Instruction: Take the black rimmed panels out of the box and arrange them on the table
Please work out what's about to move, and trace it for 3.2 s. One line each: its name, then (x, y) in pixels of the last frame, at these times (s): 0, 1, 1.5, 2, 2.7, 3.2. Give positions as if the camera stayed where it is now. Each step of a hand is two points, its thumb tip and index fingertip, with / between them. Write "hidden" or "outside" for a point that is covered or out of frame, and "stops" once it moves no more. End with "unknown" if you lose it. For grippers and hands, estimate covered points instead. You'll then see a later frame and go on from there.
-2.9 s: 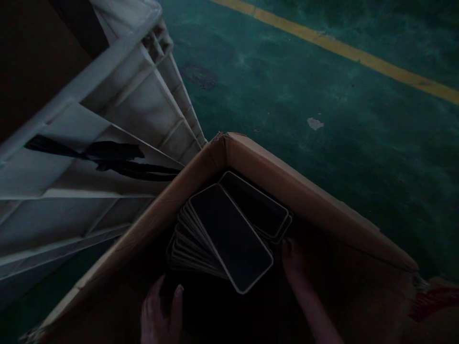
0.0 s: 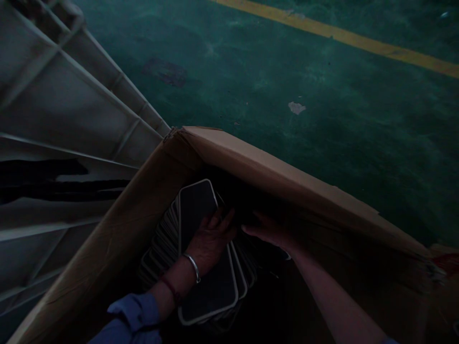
right hand: (242, 227)/(247, 213) (247, 220)/(248, 208) (247, 226)/(245, 215) (246, 209)/(246, 214) (237, 212)/(248, 200) (241, 219)/(242, 210)

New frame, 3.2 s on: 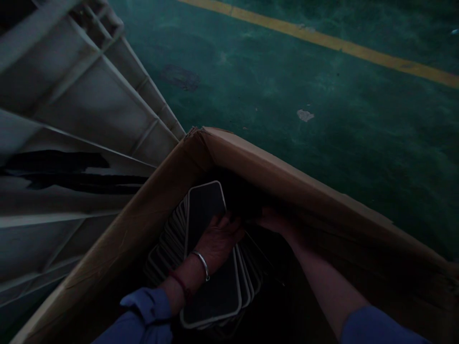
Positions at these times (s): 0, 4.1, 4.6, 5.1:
stack of black rimmed panels: (207, 257) (196, 255) (217, 234) (204, 248)
right hand: (248, 221)/(249, 213) (243, 210)/(252, 201) (236, 213)/(248, 207) (240, 215)/(244, 209)

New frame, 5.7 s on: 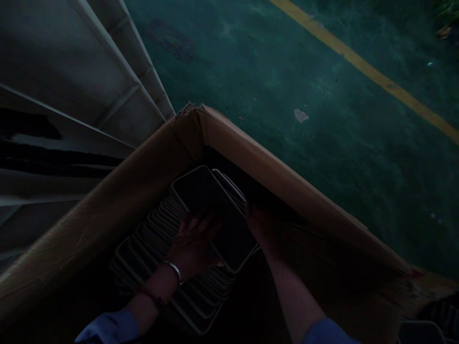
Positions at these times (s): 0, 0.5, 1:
stack of black rimmed panels: (190, 244) (192, 246) (184, 254)
left hand: (219, 260)/(222, 221) (191, 265)/(179, 238) (119, 282)/(130, 275)
right hand: (247, 203)/(251, 208) (240, 201)/(246, 202) (227, 201)/(233, 203)

